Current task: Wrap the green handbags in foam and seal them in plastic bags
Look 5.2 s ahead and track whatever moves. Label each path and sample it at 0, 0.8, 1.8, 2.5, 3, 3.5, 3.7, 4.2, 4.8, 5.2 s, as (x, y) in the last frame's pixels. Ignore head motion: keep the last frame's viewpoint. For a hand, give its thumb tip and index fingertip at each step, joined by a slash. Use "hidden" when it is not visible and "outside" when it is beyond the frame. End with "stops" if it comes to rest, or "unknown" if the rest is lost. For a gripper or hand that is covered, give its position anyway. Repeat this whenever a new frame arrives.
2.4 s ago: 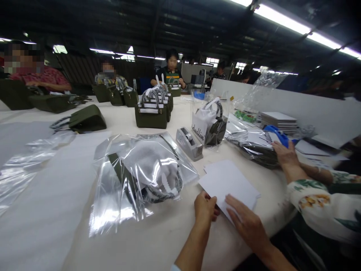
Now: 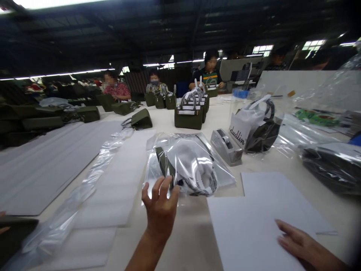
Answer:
green handbag in clear plastic bag: (186, 166) (183, 163) (185, 162) (185, 162) (185, 162) (186, 155) (185, 154) stops
white cardboard sheet: (251, 235) (184, 153) (186, 151) (186, 151) (186, 151) (185, 144) stops
white cardboard sheet with brown back: (279, 197) (279, 197) (279, 197) (281, 198) (266, 226) (243, 268) (210, 251) (207, 211) (209, 203) (203, 198)
left hand: (173, 191)/(179, 187) (176, 188)/(179, 186) (220, 222)/(228, 216) (251, 196)/(266, 202) (222, 208)/(228, 198) (202, 175)/(199, 176) stops
right hand: (278, 235)/(267, 221) (200, 159)/(204, 162) (242, 200)/(257, 186) (261, 202)/(260, 201) unknown

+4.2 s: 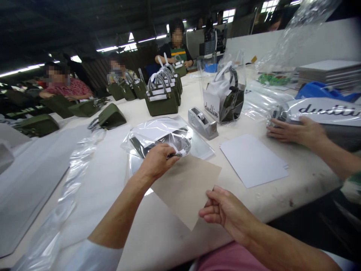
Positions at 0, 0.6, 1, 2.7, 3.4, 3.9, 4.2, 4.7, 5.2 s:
green handbag in clear plastic bag: (159, 141) (160, 141) (159, 140) (164, 153) (159, 149) (174, 163) (178, 172) (178, 176) (177, 167)
white cardboard sheet: (155, 130) (156, 130) (155, 129) (162, 140) (167, 166) (191, 140) hidden hidden hidden
white cardboard sheet with brown back: (186, 187) (187, 179) (182, 176) hidden hidden hidden hidden hidden hidden
left hand: (178, 158)/(176, 159) (179, 158)/(177, 158) (178, 157)/(176, 156) (170, 172)/(181, 161) (131, 105)/(137, 112) (64, 68)/(83, 92) (105, 82)/(122, 112) (113, 112)/(126, 125) outside/(214, 201)
right hand: (204, 192)/(206, 195) (199, 186)/(198, 190) (187, 185)/(184, 188) (181, 166)/(181, 171) (170, 131)/(171, 138) unknown

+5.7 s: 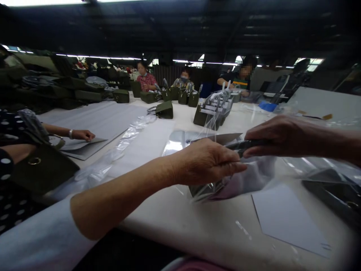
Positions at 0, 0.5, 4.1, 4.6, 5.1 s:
green handbag in clear plastic bag: (231, 172) (226, 158) hidden hidden hidden
green handbag with wrapped handles: (208, 118) (208, 118) (148, 162) (154, 157) (169, 173)
left hand: (250, 170)/(226, 178) (217, 140)/(204, 147) (121, 180)/(126, 175) (123, 171)/(125, 173) (142, 207)/(149, 199)
right hand: (245, 156)/(256, 152) (269, 147)/(246, 130) (131, 121)/(127, 114) (133, 124)/(143, 126) (142, 136)/(151, 138)

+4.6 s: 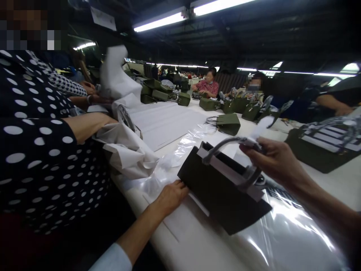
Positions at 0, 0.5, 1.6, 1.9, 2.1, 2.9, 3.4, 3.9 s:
green handbag with wrapped handles: (223, 190) (242, 227) (216, 200) (216, 200) (216, 200) (216, 200) (246, 237) (251, 238)
white foam sheet: (195, 203) (195, 203) (238, 156) (247, 139) (245, 139) (256, 182) (253, 180) (237, 238)
left hand: (187, 193)/(187, 195) outside/(214, 262) (228, 142)/(212, 135) unknown
right hand: (242, 154)/(249, 157) (282, 195)/(284, 198) (256, 135)/(253, 136) (271, 131)/(259, 133) (268, 132)/(263, 128) (288, 191)/(271, 182) (308, 214)/(299, 183) (303, 184)/(292, 165)

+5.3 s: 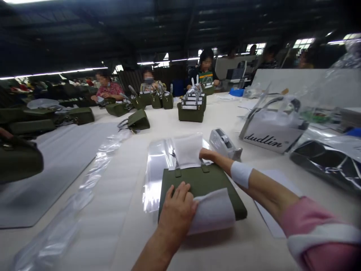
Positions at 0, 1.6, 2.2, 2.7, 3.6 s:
green handbag with wrapped handles: (202, 194) (195, 188) stops
white foam sheet: (206, 203) (202, 180) (198, 182) (196, 184) (192, 181)
left hand: (193, 202)/(192, 204) (215, 199)/(217, 190) (219, 217)/(215, 194) (215, 221)/(214, 197) (209, 219)/(215, 196)
right hand: (190, 139)/(189, 142) (227, 219)/(222, 198) (237, 138)/(239, 139) unknown

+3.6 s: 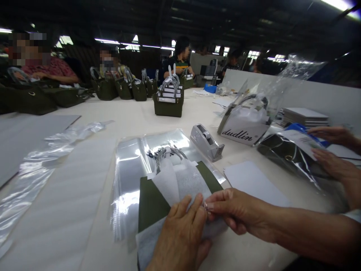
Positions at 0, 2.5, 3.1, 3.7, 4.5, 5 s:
green handbag with wrapped handles: (180, 202) (182, 196) (192, 213) (190, 204) stops
white foam sheet: (179, 192) (174, 184) (189, 231) (178, 208) hidden hidden
left hand: (204, 239)/(209, 209) (160, 199)/(168, 180) (160, 240)/(157, 240) (152, 222)/(150, 227) unknown
right hand: (207, 207)/(210, 212) (176, 189)/(161, 178) (173, 201)/(156, 185) (173, 233)/(144, 233) (218, 134)/(216, 133) (223, 147)/(226, 148)

